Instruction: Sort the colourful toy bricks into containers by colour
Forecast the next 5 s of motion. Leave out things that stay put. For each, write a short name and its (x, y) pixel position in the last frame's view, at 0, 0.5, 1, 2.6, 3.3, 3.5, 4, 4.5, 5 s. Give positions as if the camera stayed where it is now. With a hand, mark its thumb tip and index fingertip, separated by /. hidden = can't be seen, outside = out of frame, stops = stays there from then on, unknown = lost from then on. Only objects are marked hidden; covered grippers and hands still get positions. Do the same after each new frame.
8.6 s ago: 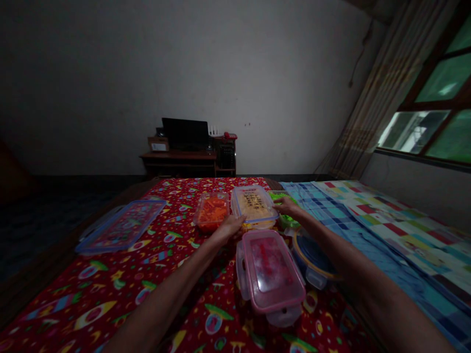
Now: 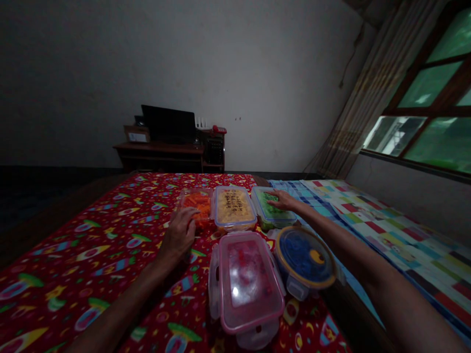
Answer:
right hand: (268, 204)/(265, 195) (258, 213)/(253, 208) (255, 211)/(256, 205) unknown

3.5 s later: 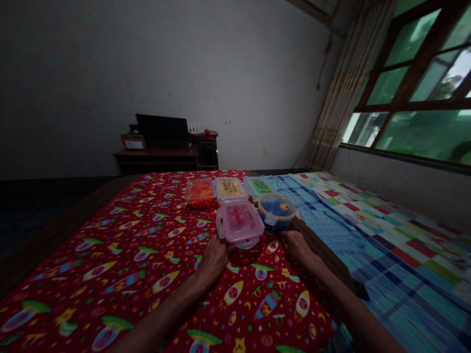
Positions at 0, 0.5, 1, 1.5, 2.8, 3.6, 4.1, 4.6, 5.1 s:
left hand: (233, 247)/(233, 235) (223, 251)/(232, 237) (226, 252)/(232, 237) (234, 243)/(232, 231) (231, 231)/(229, 235) (227, 229)/(230, 231) (230, 227)/(231, 229) (198, 233)/(201, 235) (181, 251)/(189, 254)
right hand: (286, 241)/(283, 245) (280, 234)/(279, 239) (241, 247)/(232, 231) (242, 247)/(235, 232) (246, 248)/(238, 241) (246, 250)/(238, 243) (245, 248)/(238, 240) (217, 266)/(205, 260) (193, 272)/(186, 265)

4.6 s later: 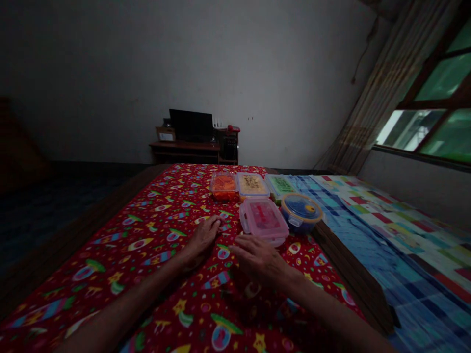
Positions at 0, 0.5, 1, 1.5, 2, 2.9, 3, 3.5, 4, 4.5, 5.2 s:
left hand: (222, 223)/(225, 225) (206, 238)/(212, 241) stops
right hand: (241, 257)/(230, 249) (216, 259)/(210, 251) stops

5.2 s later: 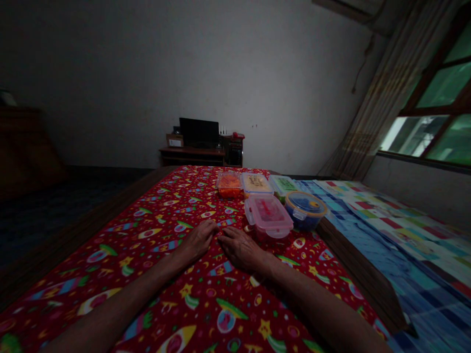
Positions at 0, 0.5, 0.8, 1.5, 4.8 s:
clear rectangular lid with blue rim: (284, 183) (284, 183) (284, 183) (284, 183) (247, 169)
left hand: (214, 232)/(218, 236) (214, 233)/(218, 236) (214, 232)/(219, 235) (214, 232)/(218, 235) (251, 187)/(252, 196)
right hand: (223, 246)/(217, 244) (223, 246)/(218, 244) (223, 246)/(218, 246) (218, 268)/(218, 263) (276, 179)/(269, 174)

